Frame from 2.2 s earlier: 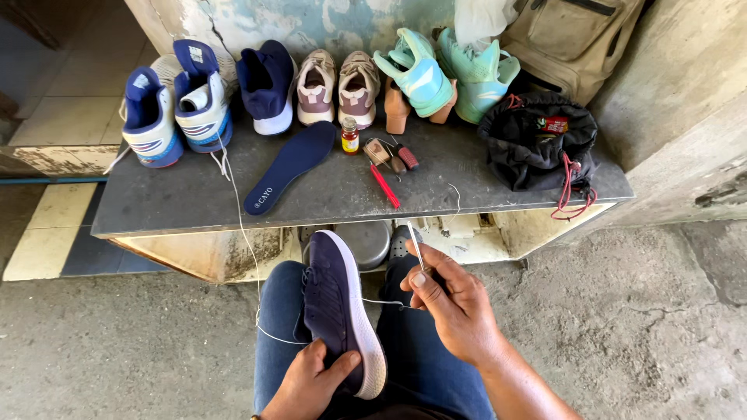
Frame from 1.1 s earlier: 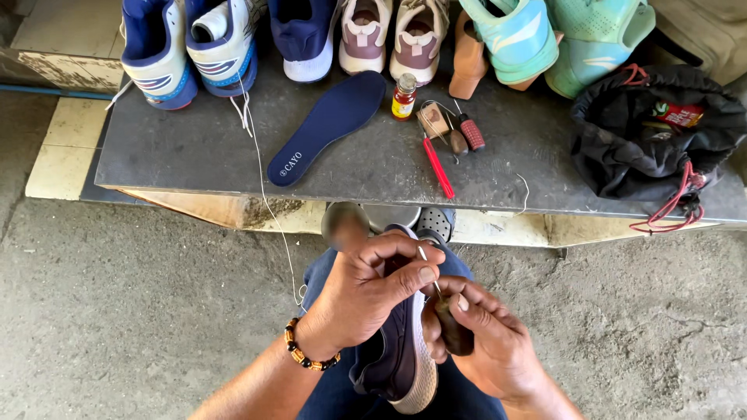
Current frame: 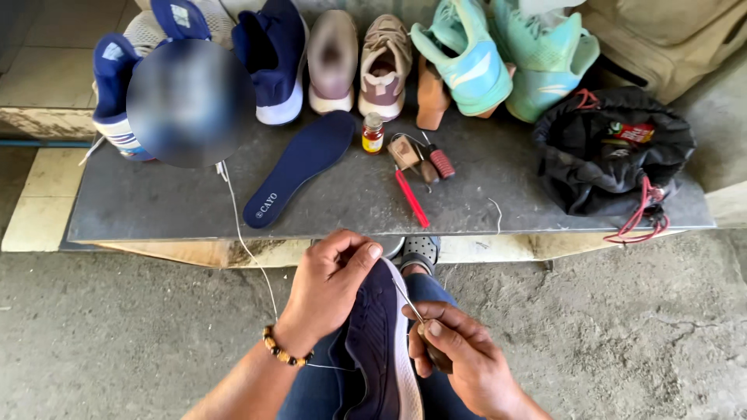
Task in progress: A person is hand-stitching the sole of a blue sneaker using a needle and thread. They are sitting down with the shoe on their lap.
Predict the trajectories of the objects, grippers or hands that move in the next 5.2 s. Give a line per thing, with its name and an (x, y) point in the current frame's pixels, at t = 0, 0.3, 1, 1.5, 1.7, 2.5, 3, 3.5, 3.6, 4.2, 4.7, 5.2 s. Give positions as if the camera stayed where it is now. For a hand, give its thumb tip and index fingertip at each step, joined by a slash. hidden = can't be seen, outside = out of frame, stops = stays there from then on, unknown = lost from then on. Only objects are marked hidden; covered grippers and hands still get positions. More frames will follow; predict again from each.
wooden-handled stitching awl: (430, 338) (456, 314) (626, 160) (659, 189) (653, 194) (662, 178) (708, 161) (513, 257) (509, 253) (492, 237) (485, 240) (483, 240)
black drawstring bag: (614, 152) (614, 152) (609, 154) (596, 169) (586, 171) (575, 177) (603, 154) stops
small dark sharpening stone: hidden hidden hidden hidden hidden hidden (499, 171) (482, 197) (482, 202) stops
left hand: (376, 249)/(376, 260) (410, 246)/(417, 245) (589, 179)/(592, 175) (598, 211)/(556, 192) (596, 164)/(577, 163) (609, 137)/(601, 149) (485, 163)/(486, 164) (461, 224)/(465, 213) (464, 227)/(465, 217) (471, 228)/(473, 209) stops
right hand: (431, 325)/(403, 312) (454, 309)/(434, 296) (624, 166)/(617, 163) (630, 191)/(656, 178) (624, 199)/(657, 174) (651, 182)/(666, 148) (691, 167)/(718, 144) (506, 259)/(508, 241) (502, 259)/(504, 234) (495, 252)/(491, 227) (487, 260)/(480, 232) (492, 259)/(481, 235)

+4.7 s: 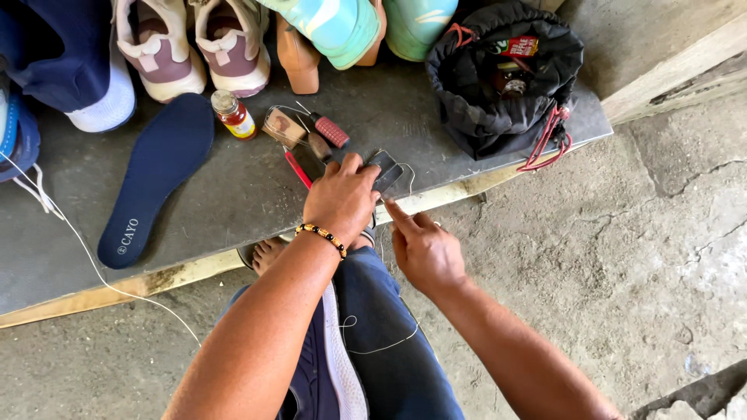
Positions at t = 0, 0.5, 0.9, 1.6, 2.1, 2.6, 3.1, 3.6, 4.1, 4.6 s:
wooden-handled stitching awl: (392, 210) (390, 209) (395, 209) (399, 200) (390, 209) (397, 202) (406, 185) (408, 188) (396, 199) (393, 206)
right hand: (398, 231)/(386, 202) (402, 228)/(388, 205) (406, 226)/(392, 204) (403, 215)/(394, 193) (397, 227)/(386, 203) (399, 216)/(390, 196) (413, 207)/(405, 181) (412, 209)/(405, 184) (401, 213)/(391, 193) (399, 220)/(387, 202)

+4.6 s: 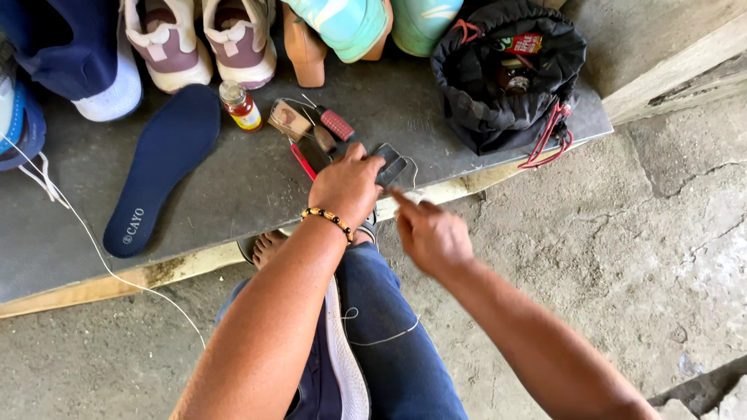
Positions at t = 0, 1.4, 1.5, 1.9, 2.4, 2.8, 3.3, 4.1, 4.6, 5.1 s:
wooden-handled stitching awl: (396, 198) (406, 184) (392, 200) (387, 192) (389, 193) (394, 190) (384, 190) (437, 311) (410, 327) (409, 328)
left hand: (378, 193)/(381, 168) (375, 196)/(377, 171) (376, 193)/(378, 166) (376, 188)/(370, 182) (374, 192)/(367, 181) (373, 192)/(366, 181) (370, 188)/(365, 176) (393, 249)/(395, 244) (394, 302)/(394, 301) (401, 306)/(400, 307)
right hand: (402, 212)/(390, 194) (412, 204)/(402, 180) (400, 215)/(391, 192) (393, 211)/(385, 187) (395, 208)/(384, 188) (396, 206)/(385, 190) (390, 209)/(377, 187) (437, 297)/(414, 290) (419, 315)/(395, 306) (423, 320)/(396, 315)

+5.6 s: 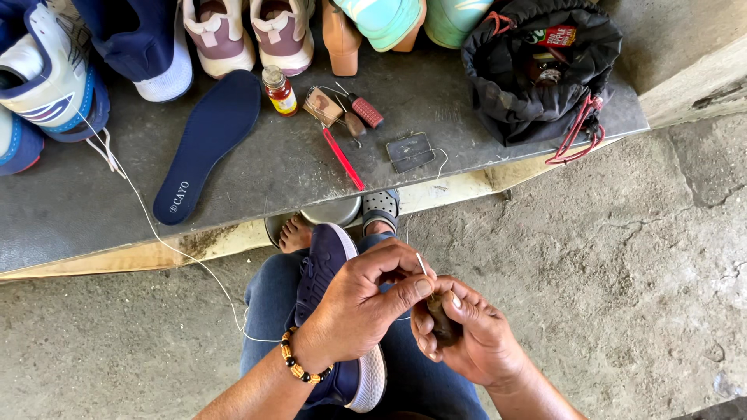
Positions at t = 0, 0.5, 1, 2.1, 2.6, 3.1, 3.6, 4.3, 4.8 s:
wooden-handled stitching awl: (435, 308) (435, 309) (431, 309) (430, 307) (432, 305) (446, 190) (434, 181) (446, 164) (443, 165)
left hand: (429, 281)/(426, 285) (426, 280)/(428, 284) (425, 279)/(425, 285) (426, 269)/(417, 279) (426, 268)/(416, 279) (410, 174)/(420, 154) (405, 162)/(410, 159) stops
right hand: (449, 299)/(423, 296) (447, 306)/(424, 289) (442, 304)/(421, 293) (438, 304)/(416, 281) (428, 304)/(418, 283) (446, 205)/(442, 178) (441, 193)/(429, 175) (456, 182)/(446, 164) (453, 181)/(443, 164)

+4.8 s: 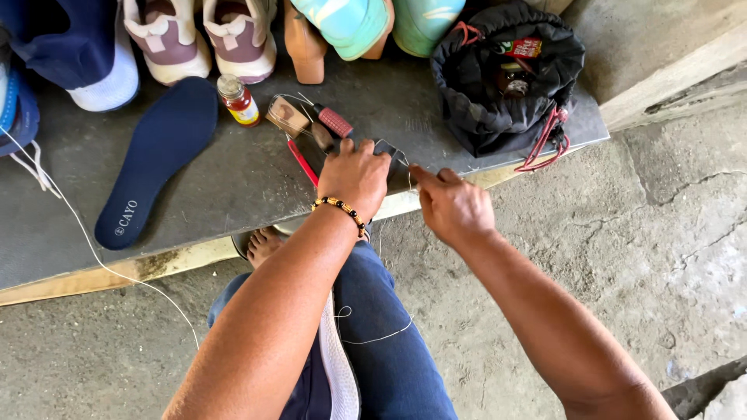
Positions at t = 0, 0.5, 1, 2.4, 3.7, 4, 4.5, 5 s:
wooden-handled stitching awl: (413, 173) (416, 183) (416, 187) (417, 184) (407, 186) (415, 167) stops
right hand: (423, 190)/(413, 171) (425, 196)/(411, 181) (422, 201)/(407, 183) (422, 198)/(409, 179) (415, 202)/(401, 182) (426, 189)/(417, 168) stops

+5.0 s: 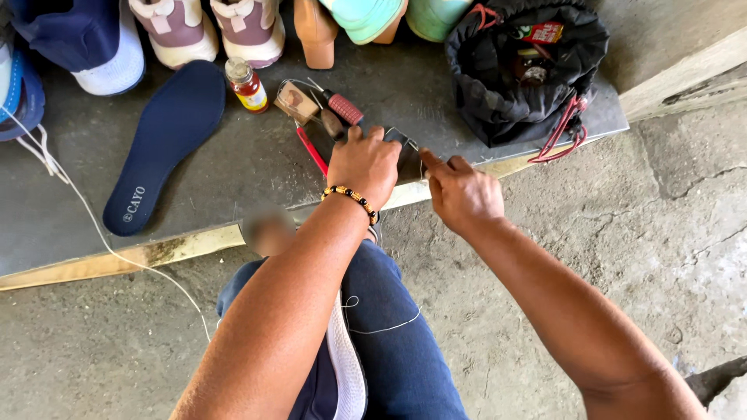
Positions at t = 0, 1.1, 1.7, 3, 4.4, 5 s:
wooden-handled stitching awl: (421, 154) (439, 161) (422, 171) (426, 173) (421, 171) (419, 174)
right hand: (433, 177)/(423, 156) (438, 178)/(433, 156) (433, 187)/(420, 167) (432, 187)/(424, 165) (424, 184)/(415, 161) (421, 190)/(418, 166)

